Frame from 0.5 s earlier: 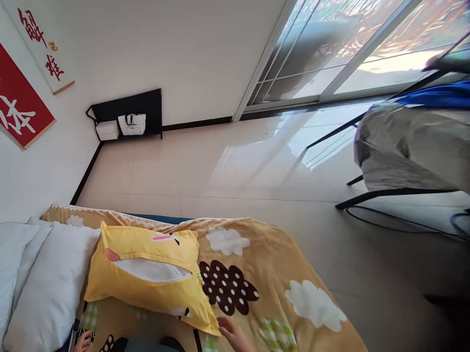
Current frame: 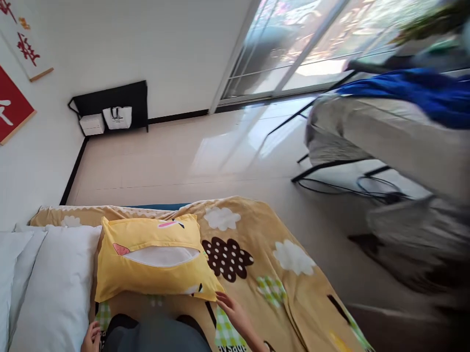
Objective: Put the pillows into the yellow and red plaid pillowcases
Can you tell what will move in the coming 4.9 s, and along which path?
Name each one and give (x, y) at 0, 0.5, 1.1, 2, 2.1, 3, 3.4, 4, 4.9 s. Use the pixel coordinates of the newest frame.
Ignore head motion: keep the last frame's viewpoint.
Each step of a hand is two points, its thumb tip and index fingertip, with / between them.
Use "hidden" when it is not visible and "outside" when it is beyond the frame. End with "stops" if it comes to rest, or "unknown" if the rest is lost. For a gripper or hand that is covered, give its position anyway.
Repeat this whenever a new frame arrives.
pillow in yellow cartoon pillowcase: (154, 259) (156, 262) (159, 268) (163, 267) (162, 268) (161, 269) (172, 271) (167, 274) (164, 272)
left hand: (98, 323)/(98, 320) (136, 271)/(138, 258) (146, 273)/(150, 262) (156, 255)/(155, 258) (156, 255)/(155, 257) (130, 268)/(134, 267) (121, 266)/(125, 262) (127, 261)/(132, 260) (141, 270)/(142, 268)
right hand: (217, 302)/(214, 300) (202, 286)/(197, 270) (191, 270)/(186, 259) (185, 256)/(186, 261) (188, 257)/(189, 260) (210, 256)/(206, 244) (231, 267)/(221, 255) (223, 268)/(207, 261) (200, 274)/(201, 277)

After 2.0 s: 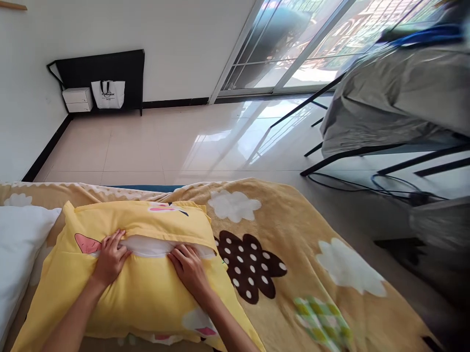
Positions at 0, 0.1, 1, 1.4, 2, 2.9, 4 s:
pillow in yellow cartoon pillowcase: (138, 269) (136, 270) (134, 272) (150, 276) (143, 280) (139, 276) (142, 270)
left hand: (127, 248)/(124, 253) (126, 249)/(125, 252) (72, 269)/(81, 267) (51, 266)/(62, 258) (74, 257)/(86, 256) (97, 273)/(99, 270) (90, 257)/(85, 269)
right hand: (173, 251)/(173, 259) (178, 252)/(178, 258) (213, 252)/(208, 231) (258, 272)/(239, 248) (238, 273)/(209, 260) (197, 283)/(198, 288) (224, 280)/(229, 295)

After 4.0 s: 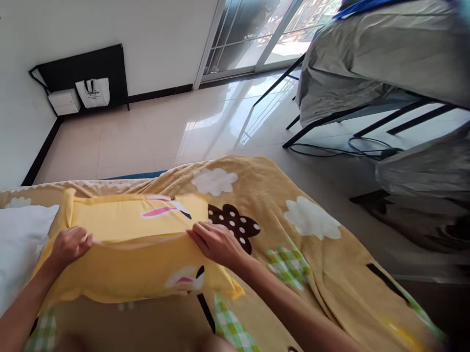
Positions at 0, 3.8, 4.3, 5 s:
pillow in yellow cartoon pillowcase: (134, 246) (145, 249) (148, 253) (148, 263)
left hand: (82, 235)/(79, 245) (45, 257)/(51, 254) (43, 271)/(41, 279) (53, 269)/(53, 268)
right hand: (190, 235)/(196, 247) (235, 260)/(228, 264) unknown

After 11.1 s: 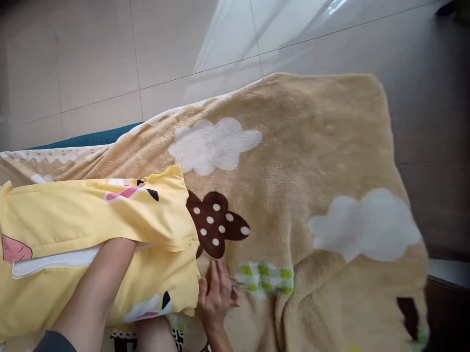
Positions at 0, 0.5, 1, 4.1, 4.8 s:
pillow in yellow cartoon pillowcase: hidden (88, 243) (94, 255) outside outside
right hand: (206, 271)/(216, 255) (195, 267)/(206, 253) (198, 273)/(204, 255) outside/(139, 345) outside

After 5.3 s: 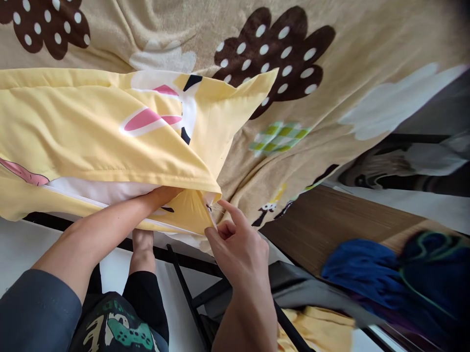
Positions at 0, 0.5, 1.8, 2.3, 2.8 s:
pillow in yellow cartoon pillowcase: (110, 156) (105, 156) (103, 146) (160, 158) (292, 190)
right hand: (211, 225)/(210, 200) (181, 222)/(181, 221) (248, 155)/(244, 152) (235, 171)/(222, 170) (139, 291)/(129, 272)

